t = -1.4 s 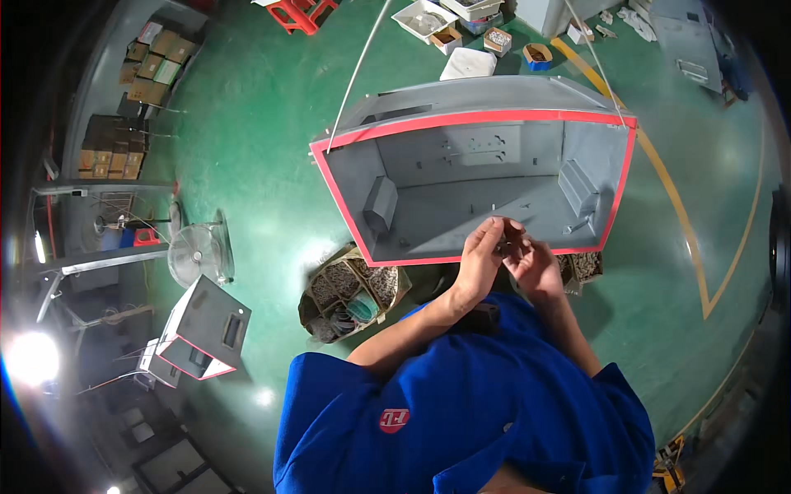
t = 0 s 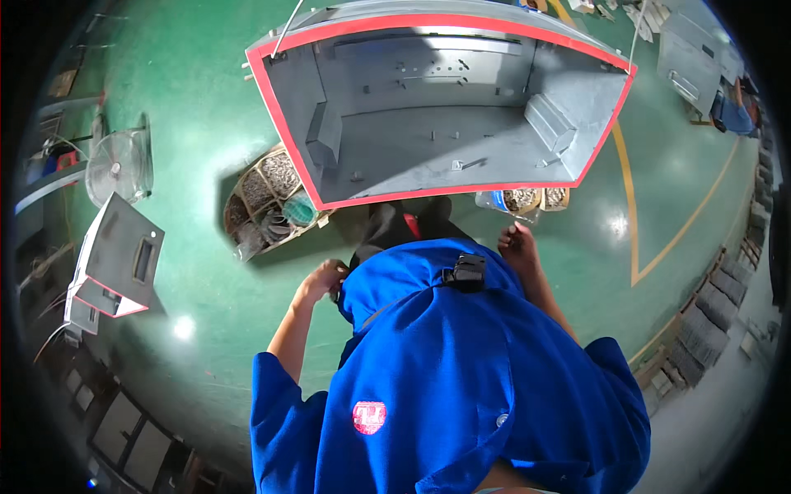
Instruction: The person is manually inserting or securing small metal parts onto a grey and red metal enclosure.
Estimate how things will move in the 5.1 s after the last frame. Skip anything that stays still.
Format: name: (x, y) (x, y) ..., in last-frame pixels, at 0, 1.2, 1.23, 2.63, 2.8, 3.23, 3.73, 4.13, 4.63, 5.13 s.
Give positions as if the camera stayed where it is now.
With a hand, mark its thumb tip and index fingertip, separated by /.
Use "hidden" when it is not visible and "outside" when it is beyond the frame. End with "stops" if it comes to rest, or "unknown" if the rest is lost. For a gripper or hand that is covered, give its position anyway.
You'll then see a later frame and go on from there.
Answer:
red-handled scissors: hidden (412, 313) (408, 310) (255, 247) (271, 228) (289, 219) (276, 221) stops
handful of small metal parts: (513, 235) (538, 238) (537, 237) (528, 241) (525, 257) (511, 267) (506, 277) (494, 281) (469, 267) (497, 265)
left hand: (350, 281)/(351, 277) (417, 343)/(417, 327) (415, 343)/(414, 326) (267, 249)/(262, 247) (284, 232)/(277, 226) (313, 209)/(286, 211) (291, 213)/(287, 211) (316, 232)/(315, 227) (455, 241)/(489, 224) (475, 244)/(493, 236)
right hand: (517, 222)/(513, 232) (538, 222)/(535, 231) (536, 221)/(534, 231) (522, 222)/(523, 232) (522, 237)/(522, 249) (508, 250)/(506, 264) (501, 261)/(500, 275) (485, 267)/(481, 281) (445, 274)/(447, 259) (498, 272)/(502, 265)

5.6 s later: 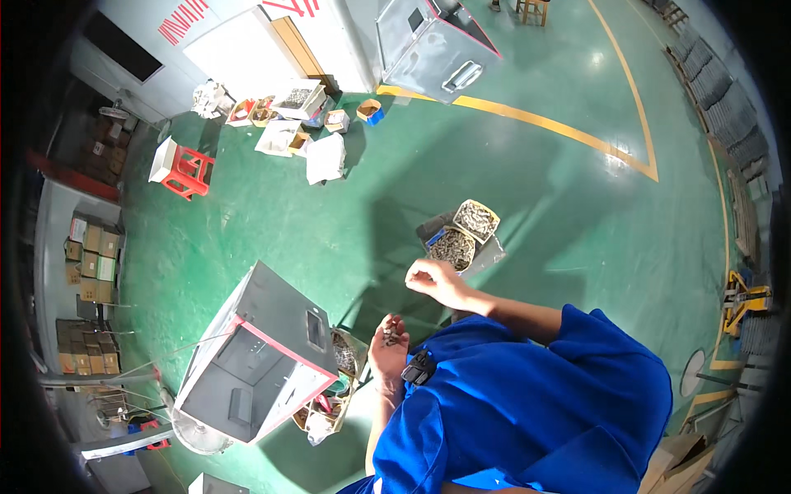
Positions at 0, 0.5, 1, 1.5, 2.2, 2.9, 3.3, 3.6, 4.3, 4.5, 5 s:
grey metal enclosure with red rim: (435, 52) (435, 52) (435, 52) (435, 52) (417, 49) (413, 47) stops
handful of small metal parts: (392, 335) (394, 340) (343, 326) (333, 298) (339, 239) (341, 236) (338, 197) (340, 197) (348, 201) (353, 196) (367, 194)
small metal plug: (410, 277) (425, 231) (360, 208) (424, 96) (433, 47) (428, 55) (425, 49) stops
small metal plug: hidden hidden hidden hidden hidden hidden (334, 178) (350, 150) (422, 63) (420, 62) (415, 66)
left hand: (379, 327)/(388, 317) (385, 322)/(389, 310) (336, 309)/(341, 300) (331, 278)/(340, 274) (334, 223)/(346, 228) (331, 216)/(345, 227) (332, 179)/(342, 197) (335, 179)/(342, 188) (342, 191)/(348, 186) (348, 187)/(355, 182) (362, 183)/(368, 179)
right hand: (410, 283)/(411, 281) (430, 230)/(432, 231) (382, 206)/(384, 204) (434, 104)/(437, 101) (438, 57)/(440, 56) (434, 60)/(431, 68) (337, 175)/(348, 177) (359, 144)/(363, 151) (425, 62)/(415, 66) stops

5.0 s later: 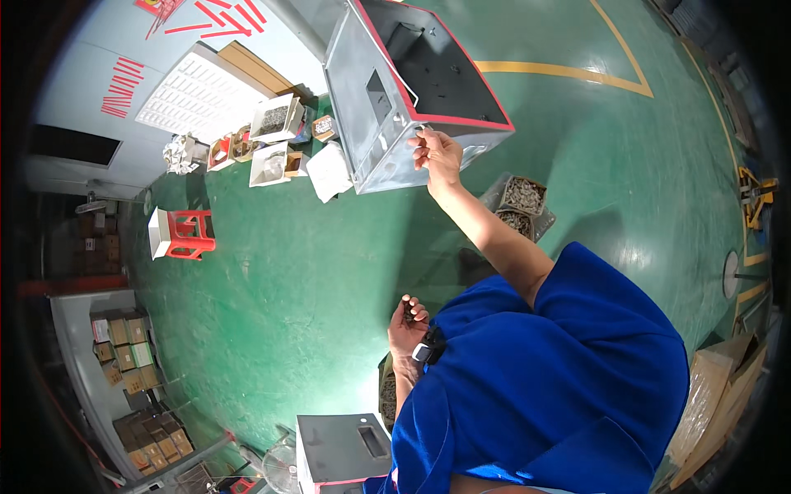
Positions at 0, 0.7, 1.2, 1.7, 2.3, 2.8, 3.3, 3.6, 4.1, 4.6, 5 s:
grey metal enclosure with red rim: (408, 99) (408, 99) (408, 99) (421, 139) (423, 154) stops
handful of small metal parts: (409, 315) (414, 309) (438, 297) (444, 303) (484, 296) (494, 289) (495, 287) (496, 286) (502, 288) (511, 284) (510, 282)
small metal plug: (418, 130) (413, 130) (408, 148) hidden hidden hidden hidden hidden hidden hidden hidden
left hand: (399, 302)/(405, 299) (403, 296)/(410, 292) (428, 286)/(438, 280) (434, 293)/(438, 282) (472, 285)/(478, 276) (481, 279)/(488, 270) (483, 278)/(492, 267) (487, 277)/(495, 268) (489, 283)/(494, 269) (499, 276)/(503, 268) (501, 274)/(502, 264)
right hand: (425, 131)/(417, 137) (415, 131)/(413, 135) (450, 204)/(443, 216) (479, 202)/(475, 189) (481, 280)/(475, 276) (499, 274)/(489, 270) (501, 274)/(496, 270) (499, 275)/(501, 269) (498, 262)/(500, 256) (455, 89)/(451, 90) (443, 104)/(440, 107)

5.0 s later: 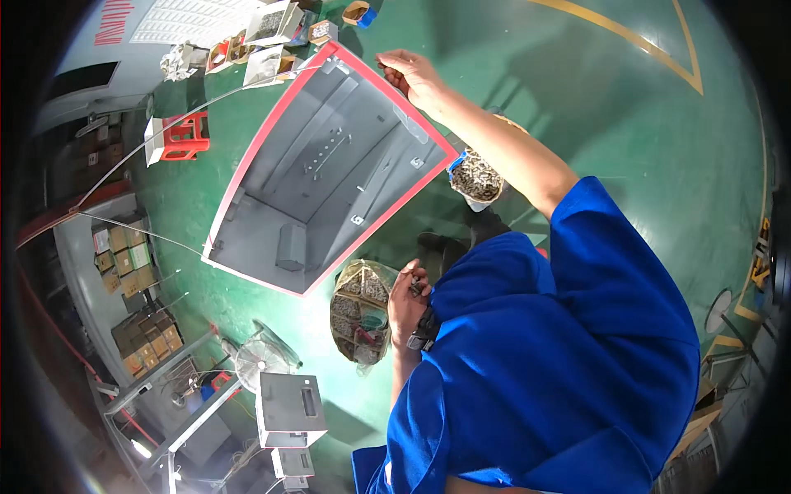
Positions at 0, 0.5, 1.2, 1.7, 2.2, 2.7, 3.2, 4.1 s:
grey metal enclosure with red rim: (321, 175) (321, 175) (341, 153) (336, 160) (325, 183) (314, 189) (314, 187) (319, 202)
handful of small metal parts: (415, 287) (415, 281) (419, 263) (424, 256) (439, 242) (442, 203) (419, 189) (424, 190)
left hand: (408, 275)/(415, 262) (407, 265)/(417, 253) (408, 250)/(416, 236) (415, 248)/(420, 232) (428, 228)/(437, 216) (422, 184)/(437, 169) (396, 169)/(398, 154) (410, 174)/(420, 165)
right hand: (380, 57)/(379, 58) (389, 77)/(382, 74) (383, 71)/(378, 70) (367, 77)/(363, 75) (364, 93)/(368, 92) (374, 89)/(388, 96) (410, 134)/(411, 130) (366, 92)/(367, 89)

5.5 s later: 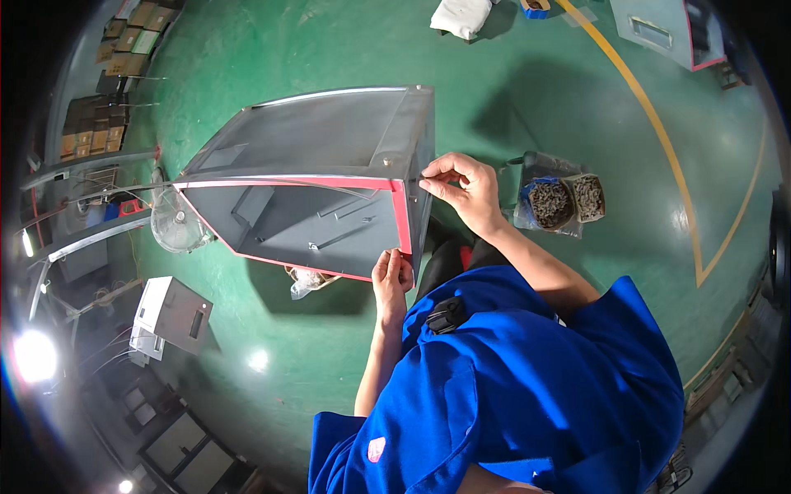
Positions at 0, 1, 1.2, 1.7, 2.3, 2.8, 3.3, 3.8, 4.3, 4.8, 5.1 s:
grey metal enclosure with red rim: (319, 191) (319, 190) (312, 195) (317, 186) (302, 190) (316, 175) (310, 167) stops
handful of small metal parts: (399, 274) (400, 270) (400, 258) (393, 241) (390, 221) (384, 221) (432, 205) (444, 195) (436, 194) (450, 160) (453, 142)
left hand: (394, 250)/(403, 263) (393, 244)/(401, 260) (394, 237)/(405, 250) (386, 222)/(393, 235) (385, 201)/(396, 213) (371, 201)/(380, 198) (422, 182)/(440, 173) (438, 175)/(455, 168) (433, 169)/(451, 165) (441, 146)/(454, 136) (441, 126)/(451, 119)
right hand: (426, 183)/(429, 176) (417, 178)/(420, 171) (414, 168)/(417, 161) (394, 156)/(398, 152) (380, 126)/(387, 123) (376, 122)/(388, 124) (434, 199)/(439, 194) (445, 185)/(449, 180) (442, 184)/(443, 177) (504, 82)/(507, 80) outside

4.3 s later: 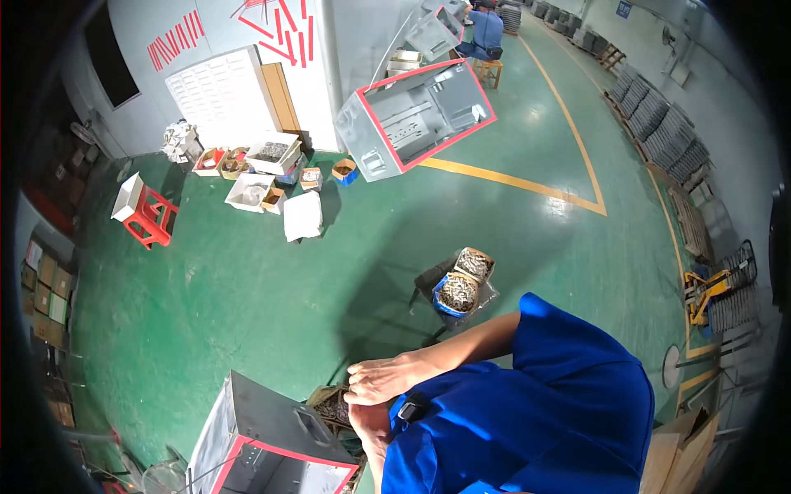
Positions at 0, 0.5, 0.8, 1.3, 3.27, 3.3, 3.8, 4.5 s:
handful of small metal parts: (367, 409) (355, 378) (345, 364) (346, 342) (354, 350) (354, 347) (403, 426) (421, 429)
left hand: (350, 394)/(359, 381) (340, 374)/(344, 358) (328, 359)/(331, 349) (331, 339)/(335, 328) (337, 334)/(343, 331) (336, 334)/(342, 330) (396, 411)/(400, 411) (421, 419)/(418, 416)
right hand: (365, 399)/(361, 394) (343, 293)/(344, 289) (335, 145)/(333, 144) (352, 114)/(350, 113) (350, 333)/(347, 329) (350, 332)/(347, 327) (344, 199)/(341, 195) (355, 203)/(354, 202)

